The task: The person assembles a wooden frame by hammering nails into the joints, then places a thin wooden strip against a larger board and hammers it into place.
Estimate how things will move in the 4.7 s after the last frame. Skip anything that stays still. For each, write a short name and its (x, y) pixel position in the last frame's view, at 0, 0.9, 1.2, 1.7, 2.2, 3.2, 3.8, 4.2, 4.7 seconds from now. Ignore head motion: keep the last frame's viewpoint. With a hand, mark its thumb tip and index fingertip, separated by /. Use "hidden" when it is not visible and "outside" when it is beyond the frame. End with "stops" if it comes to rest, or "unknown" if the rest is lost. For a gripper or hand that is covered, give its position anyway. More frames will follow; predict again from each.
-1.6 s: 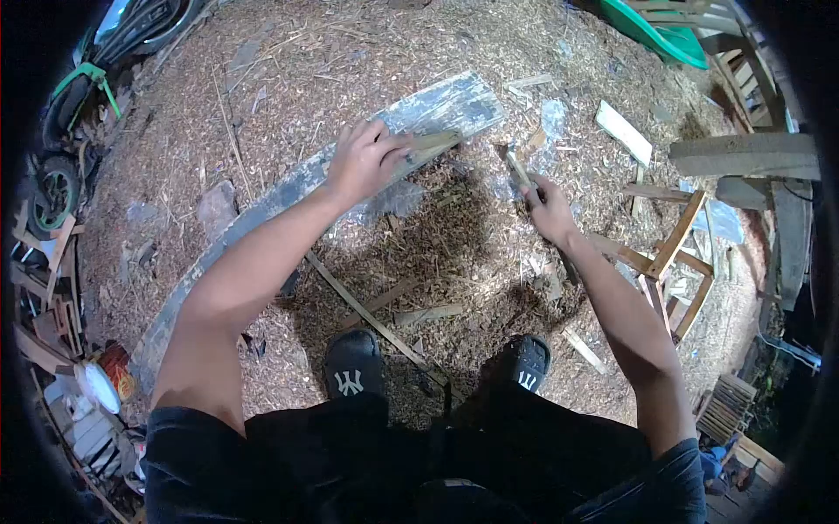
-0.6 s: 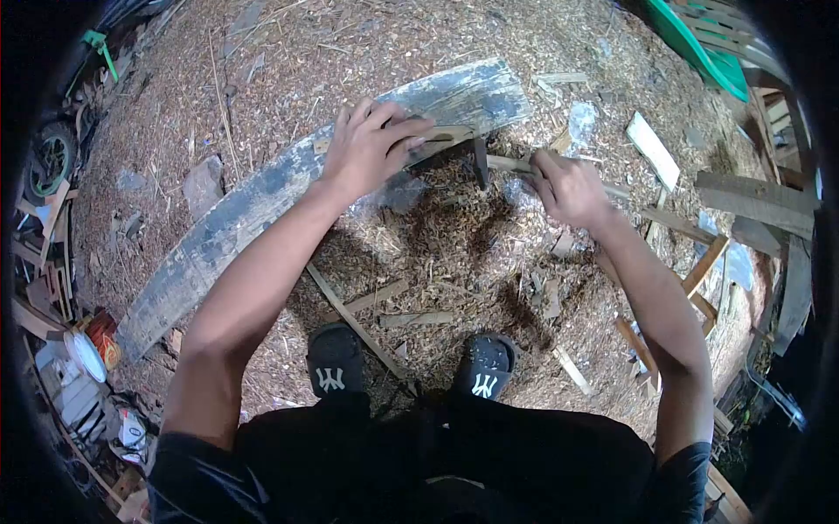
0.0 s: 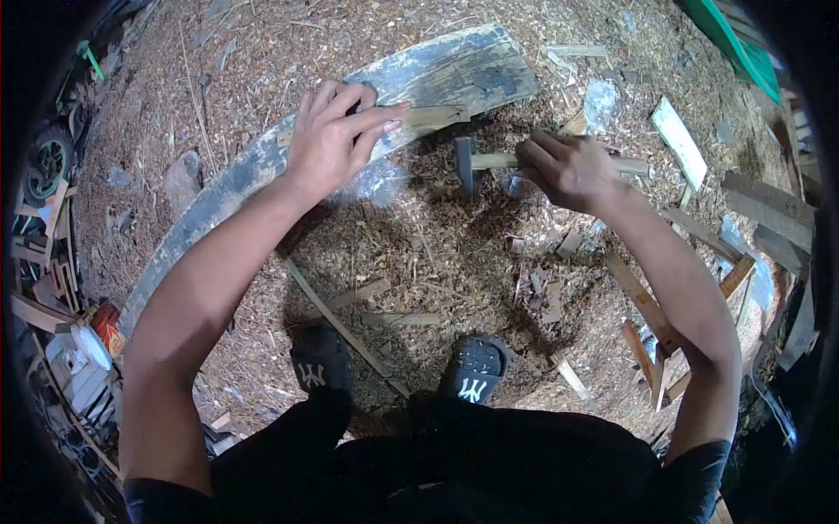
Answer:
wooden-handled hammer: (540, 161) (539, 143) (534, 137) (551, 134) (559, 138) (535, 174) (556, 137) (554, 105) (557, 118)
right hand: (522, 168)/(525, 151) (514, 152)/(522, 130) (509, 149)/(520, 133) (527, 149)/(530, 121) (536, 105)/(529, 108) (516, 148)/(507, 115) (537, 121)/(526, 87) (525, 98)/(495, 74) (541, 117)/(483, 88)

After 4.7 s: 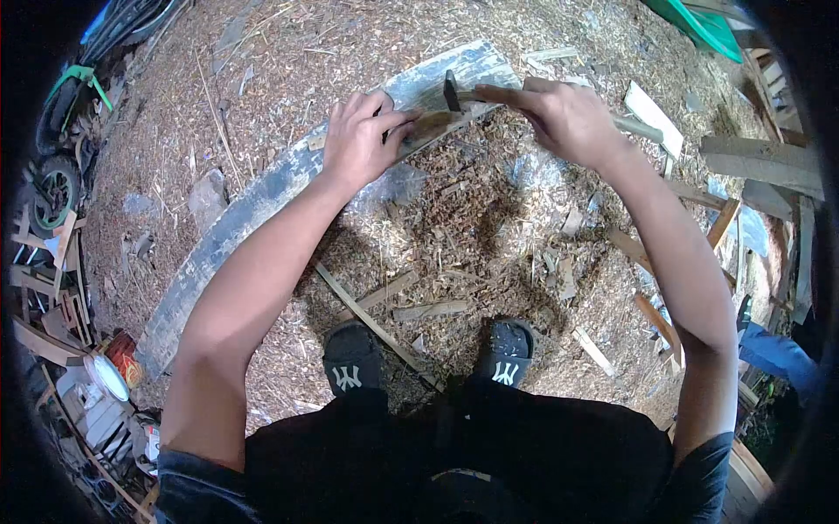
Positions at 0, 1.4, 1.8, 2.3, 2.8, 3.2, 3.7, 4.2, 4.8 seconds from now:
wooden-handled hammer: (544, 105) (566, 147) (568, 146) (573, 150) (558, 143) (557, 121) (554, 104) (555, 103) (556, 116)
left hand: (400, 130)/(408, 116) (416, 139)/(426, 121) (410, 142)/(426, 122) (413, 141)/(424, 123) (405, 135)/(422, 123) (407, 136)/(417, 124) (409, 136)/(423, 123) stops
right hand: (531, 107)/(484, 89) (546, 144)/(492, 113) (534, 137)/(486, 108) (548, 147)/(503, 121) (536, 139)/(503, 107) (529, 111)/(507, 94) (532, 108)/(513, 95) (528, 101)/(509, 87) (532, 110)/(511, 101)

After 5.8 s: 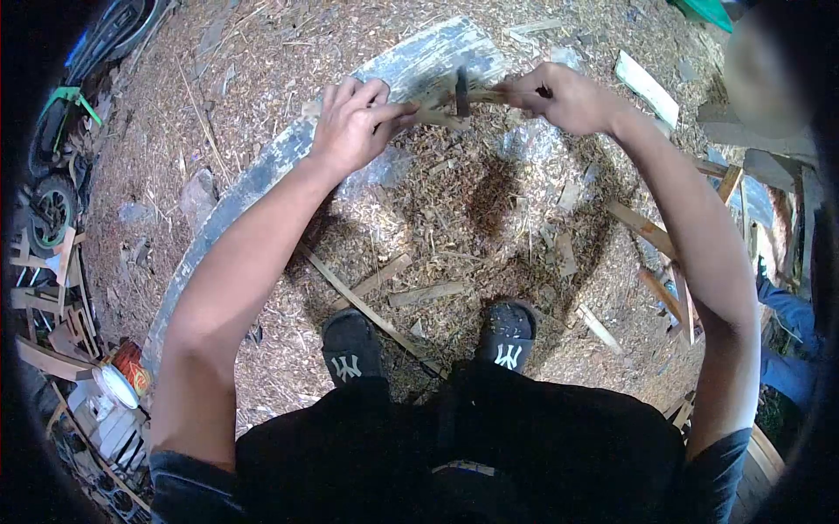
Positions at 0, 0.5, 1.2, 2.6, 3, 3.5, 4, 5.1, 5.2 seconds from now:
wooden-handled hammer: (544, 96) (543, 117) (545, 124) (549, 115) (552, 117) (547, 122) (551, 113) (548, 160) (558, 130)
left hand: (389, 119)/(411, 106) (390, 109)/(400, 92) (386, 117)/(403, 99) (404, 119)/(409, 102) stops
right hand: (519, 82)/(502, 77) (517, 104)/(485, 69) (531, 122)/(502, 84) (531, 113)/(503, 78) (543, 112)/(511, 75) (539, 126)/(499, 96) (541, 99)/(509, 57) (535, 131)/(514, 112) (538, 111)/(519, 91)

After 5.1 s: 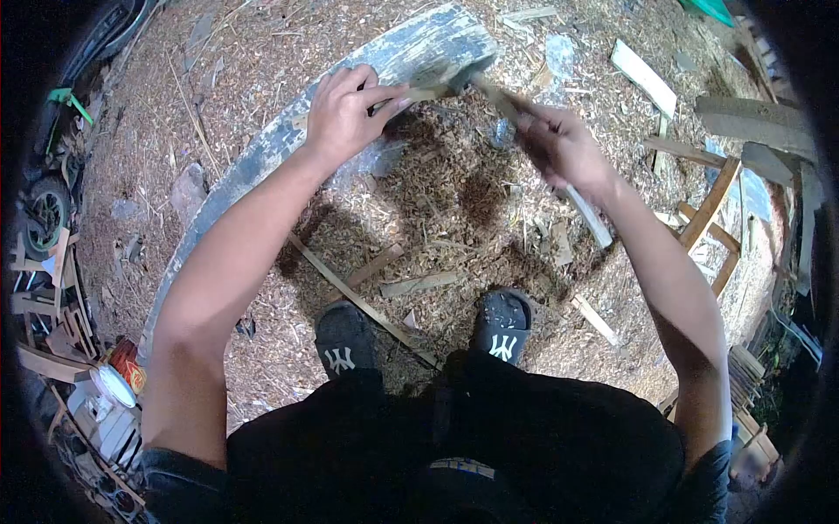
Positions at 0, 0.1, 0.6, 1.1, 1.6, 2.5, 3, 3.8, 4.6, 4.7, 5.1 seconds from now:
wooden-handled hammer: (543, 147) (553, 116) (544, 83) (519, 149) (529, 139) (553, 107) (550, 78) (550, 94) (549, 105) (556, 93) (549, 82)
right hand: (529, 117)/(507, 98) (531, 96)/(513, 76) (521, 76)/(495, 57) (525, 159)/(477, 129) (529, 145)/(489, 112) (540, 99)/(517, 73) (531, 69)/(500, 52) (535, 82)/(503, 57) (537, 94)/(506, 71) (549, 97)/(519, 74) (534, 84)/(490, 49)

